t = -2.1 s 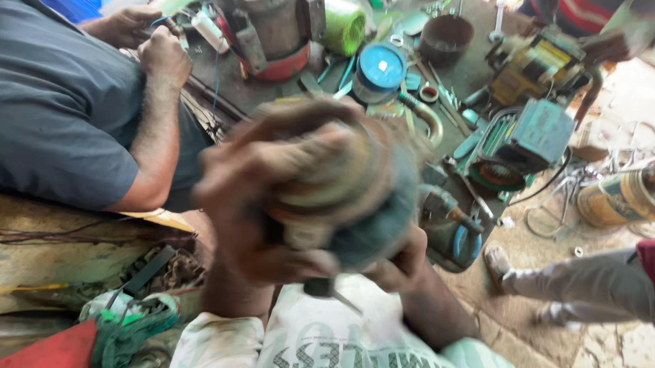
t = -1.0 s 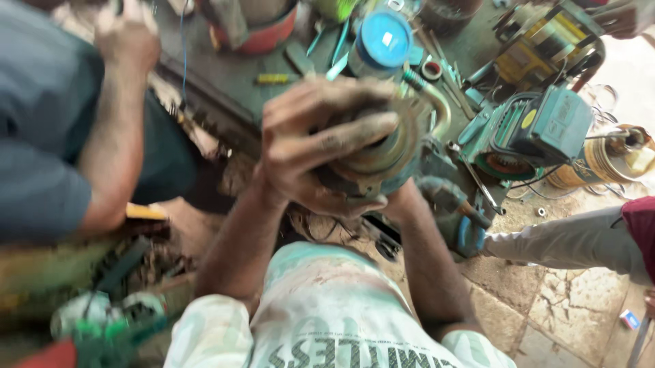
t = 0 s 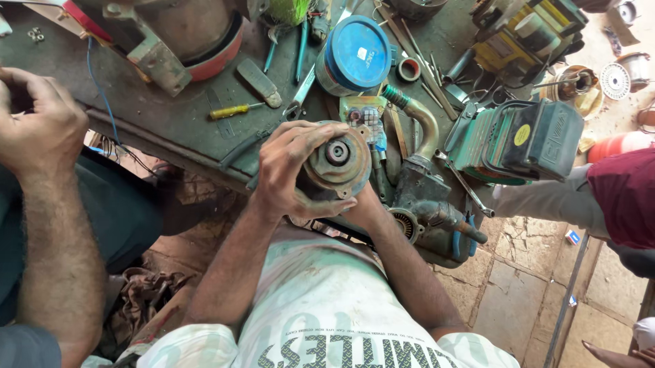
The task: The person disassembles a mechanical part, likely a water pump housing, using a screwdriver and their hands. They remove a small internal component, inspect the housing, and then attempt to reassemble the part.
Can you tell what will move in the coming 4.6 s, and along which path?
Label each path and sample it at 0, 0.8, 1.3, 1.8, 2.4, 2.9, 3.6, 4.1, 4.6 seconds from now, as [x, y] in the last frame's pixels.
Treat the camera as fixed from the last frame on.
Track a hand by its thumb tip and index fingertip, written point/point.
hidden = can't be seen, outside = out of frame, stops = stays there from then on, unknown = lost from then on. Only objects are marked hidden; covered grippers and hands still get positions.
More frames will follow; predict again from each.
rusty pump housing with rotor shaft: [336, 164] [322, 183] [323, 188] [327, 188] [341, 191] [355, 188] [343, 185] [335, 180] [341, 172]
left hand: [357, 199]/[331, 131] [349, 227]/[314, 164] [349, 233]/[316, 172] [354, 233]/[313, 170] [369, 224]/[321, 152] [380, 227]/[331, 149] [365, 224]/[330, 152] [355, 225]/[335, 184] [348, 227]/[339, 173]
right hand: [317, 192]/[314, 158] [313, 209]/[314, 178] [314, 213]/[318, 178] [375, 183]/[371, 157] [351, 191]/[345, 162] [364, 182]/[356, 159] [364, 205]/[348, 165] [356, 220]/[347, 179] [358, 223]/[353, 170]

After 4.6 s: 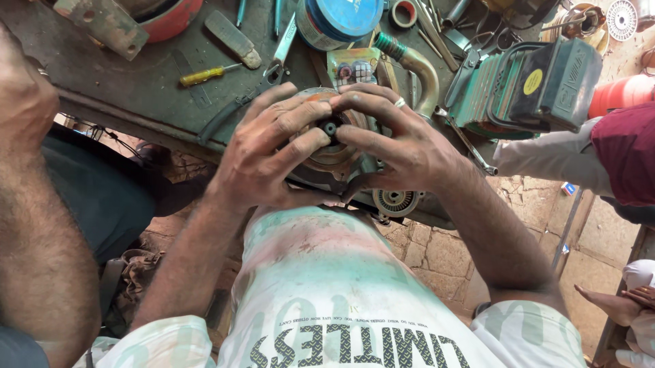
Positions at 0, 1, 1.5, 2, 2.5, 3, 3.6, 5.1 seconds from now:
rusty pump housing with rotor shaft: [327, 138] [338, 124] [342, 117] [375, 126] [360, 136] [347, 144] [333, 174] [405, 127]
left hand: [339, 199]/[325, 139] [302, 128]/[334, 121] [307, 114]/[340, 117] [319, 116]/[362, 142] [320, 126]/[362, 133] [291, 127]/[311, 94] [276, 137]/[287, 86] [254, 175]/[241, 125]
right hand: [350, 192]/[341, 135] [334, 139]/[346, 120] [333, 134]/[348, 117] [362, 134]/[385, 127] [353, 142]/[369, 131] [358, 171]/[363, 108] [327, 238]/[337, 117] [385, 149]/[458, 71]

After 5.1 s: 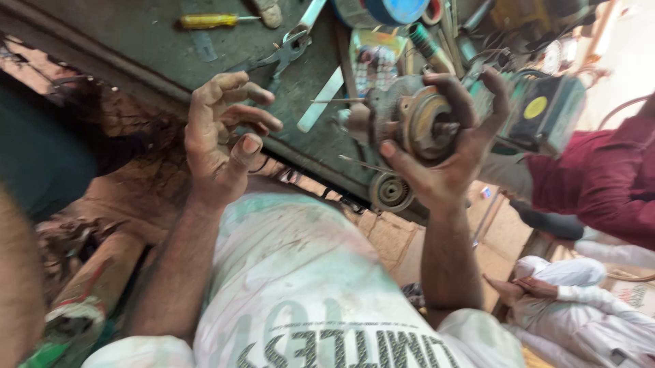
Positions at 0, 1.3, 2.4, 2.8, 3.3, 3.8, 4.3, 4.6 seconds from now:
rusty pump housing with rotor shaft: [414, 123] [430, 128] [351, 156] [339, 171] [332, 197] [311, 178] [290, 172] [292, 173]
left hand: [255, 146]/[237, 85] [299, 173]/[294, 153] [338, 175]/[336, 107] [325, 190]/[324, 115] [321, 213]/[329, 168] [288, 189]/[299, 146] [274, 172]/[263, 169] [267, 166]/[272, 138]
right hand: [390, 140]/[476, 79] [473, 139]/[498, 78] [319, 188]/[405, 111] [386, 199]/[414, 138] [369, 110]/[380, 81] [408, 135]/[418, 127] [459, 151]/[463, 144] [490, 177]/[494, 173]

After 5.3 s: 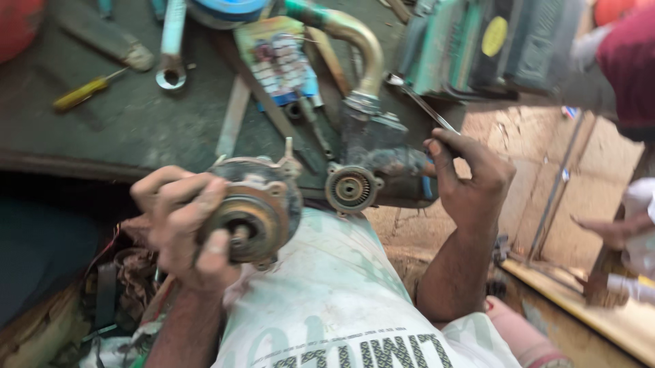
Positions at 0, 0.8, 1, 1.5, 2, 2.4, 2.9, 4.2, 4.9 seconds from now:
rusty pump housing with rotor shaft: [251, 210] [265, 204] [263, 196] [283, 182] [281, 182] [278, 184] [285, 187] [288, 185] [291, 174]
yellow-handled screwdriver: [86, 91] [95, 87] [116, 53] [333, 223] [350, 205] [308, 222] [294, 212] [299, 262] [259, 260]
left hand: [218, 230]/[221, 185] [254, 219]/[253, 172] [245, 208]/[246, 160] [269, 190]/[267, 143] [270, 191]/[269, 144] [267, 202]/[266, 150] [290, 213]/[270, 153] [287, 216]/[266, 143] [289, 205]/[272, 135]
right hand: [432, 139]/[438, 128] [123, 68]/[90, 60] [160, 55]/[144, 38] [428, 222]/[424, 189] [438, 177]/[378, 193] [363, 219]/[355, 207] [394, 173]/[352, 173] [364, 234]/[388, 242] [310, 233]/[280, 251]

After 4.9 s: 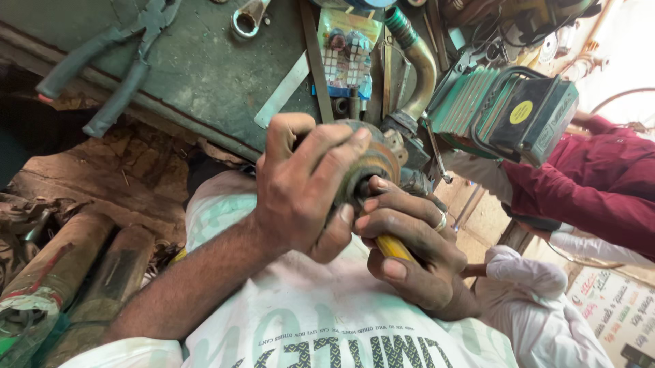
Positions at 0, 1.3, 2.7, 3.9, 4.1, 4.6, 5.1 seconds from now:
rusty pump housing with rotor shaft: [363, 169] [334, 179] [347, 196] [355, 184] [353, 195] stops
yellow-handled screwdriver: [391, 245] [390, 204] [363, 229] [386, 202] [375, 206] [372, 206] [376, 197]
left hand: [350, 198]/[357, 126] [316, 198]/[323, 135] [329, 216]/[346, 172] [344, 174]/[365, 146] [349, 191]/[372, 162] [351, 201]/[377, 170] [355, 195]/[373, 156]
right hand: [355, 231]/[382, 242] [364, 212]/[388, 184] [462, 318]/[411, 306] [508, 258]/[456, 265] [489, 265]/[443, 269] [461, 271]/[433, 273] [486, 255]/[451, 256]

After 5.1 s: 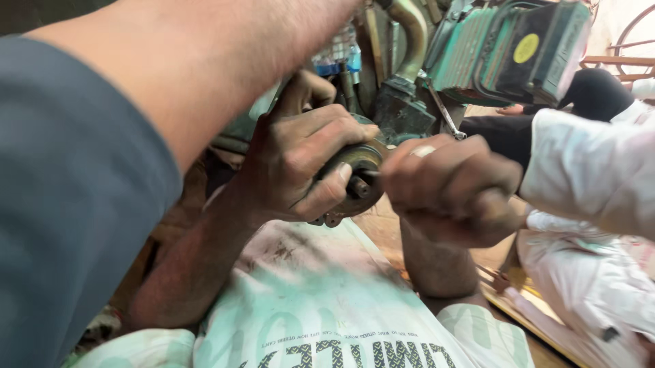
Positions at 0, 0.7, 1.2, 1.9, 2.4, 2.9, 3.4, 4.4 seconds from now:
rusty pump housing with rotor shaft: [353, 176] [329, 171] [348, 159] [353, 155] [344, 165] [349, 175] [341, 170] [284, 153]
yellow-handled screwdriver: [374, 174] [452, 155] [411, 186] [399, 185] [390, 184] [391, 185] [386, 134] [379, 63]
left hand: [352, 176]/[365, 130] [305, 162]/[315, 133] [328, 155]/[333, 115] [339, 157]/[341, 111] [324, 166]/[328, 119] [330, 173]/[338, 133] [336, 175]/[346, 132] [322, 186]/[270, 91]
right hand: [504, 217]/[467, 223] [444, 156]/[473, 140] [582, 183]/[511, 213] [506, 157]/[443, 198] [558, 163]/[492, 199] [573, 186]/[492, 224] [455, 207]/[425, 231] [361, 70]/[416, 5]

